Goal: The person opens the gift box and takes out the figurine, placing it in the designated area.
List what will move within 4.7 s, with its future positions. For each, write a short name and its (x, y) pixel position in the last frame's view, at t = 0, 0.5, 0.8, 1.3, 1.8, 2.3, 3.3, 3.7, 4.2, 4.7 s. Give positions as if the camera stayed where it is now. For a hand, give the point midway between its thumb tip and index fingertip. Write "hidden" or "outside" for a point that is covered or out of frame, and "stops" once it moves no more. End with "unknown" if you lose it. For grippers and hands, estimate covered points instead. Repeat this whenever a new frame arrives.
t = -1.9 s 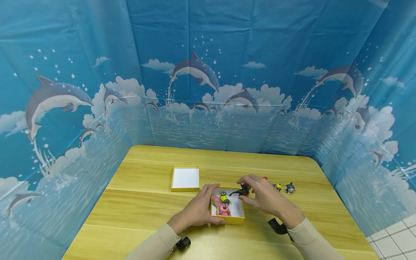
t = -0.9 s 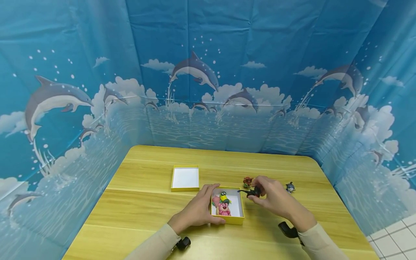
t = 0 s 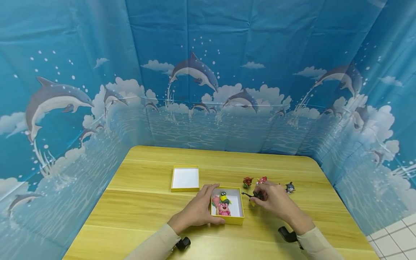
right hand: (258, 198) (256, 200) (256, 201) (255, 201) (256, 198) (251, 196) (234, 205) (230, 210) stops

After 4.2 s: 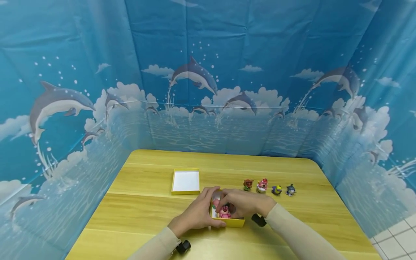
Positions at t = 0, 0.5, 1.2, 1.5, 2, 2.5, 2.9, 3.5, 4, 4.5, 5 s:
pink bear figurine on a round cream base: (225, 212) (226, 212) (225, 212) (225, 211) (224, 209) (224, 207) (225, 204) (230, 202) (238, 200) (245, 198) (253, 197)
right hand: (228, 215) (229, 214) (229, 212) (229, 210) (229, 208) (229, 206) (230, 204) (237, 200) (244, 199) (252, 197) (260, 195)

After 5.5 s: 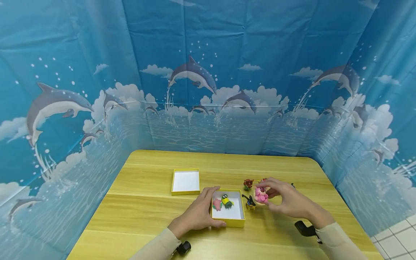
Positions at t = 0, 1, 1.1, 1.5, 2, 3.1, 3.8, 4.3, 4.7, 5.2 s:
pink bear figurine on a round cream base: (261, 196) (270, 199) (270, 199) (269, 202) (267, 206) (267, 206) (267, 206) hidden hidden hidden
right hand: (267, 195) (277, 198) (277, 198) (276, 201) (273, 205) (274, 201) (261, 195) (240, 201) (232, 203) (230, 203)

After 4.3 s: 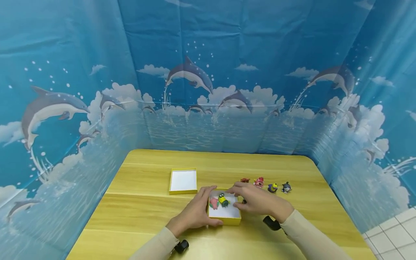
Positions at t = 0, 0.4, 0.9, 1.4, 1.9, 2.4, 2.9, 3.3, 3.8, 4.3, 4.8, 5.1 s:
yellow minion figurine in a green skirt: (223, 200) (223, 200) (221, 204) (222, 207) (221, 208) (220, 210) (220, 210) (218, 210) (218, 207) (219, 205) (222, 205) (224, 204)
right hand: (236, 200) (228, 202) (226, 201) (228, 207) (226, 209) (224, 210) (224, 209) (222, 208) (224, 204) (225, 202) (228, 201) (230, 200)

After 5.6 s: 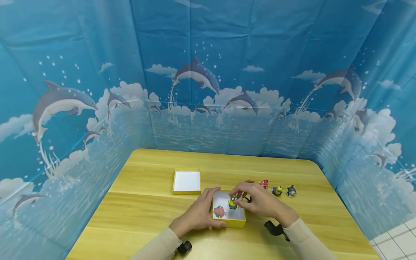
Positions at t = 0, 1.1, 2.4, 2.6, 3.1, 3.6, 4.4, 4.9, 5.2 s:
yellow minion figurine in a green skirt: (233, 203) (246, 201) (261, 200) (265, 200) (275, 198) (283, 200) (282, 203) stops
right hand: (238, 199) (252, 197) (267, 197) (270, 196) (278, 195) (286, 198) (286, 203) stops

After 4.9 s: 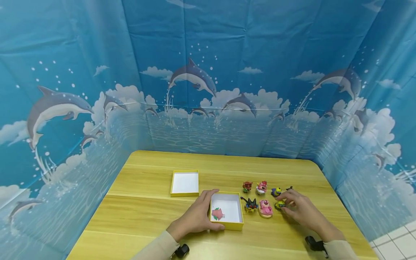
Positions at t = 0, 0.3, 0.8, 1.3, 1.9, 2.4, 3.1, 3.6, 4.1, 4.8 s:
right hand: (284, 206) (284, 206) (286, 205) (284, 202) (274, 201) (259, 203) (238, 209) (228, 210) (223, 217) (225, 217)

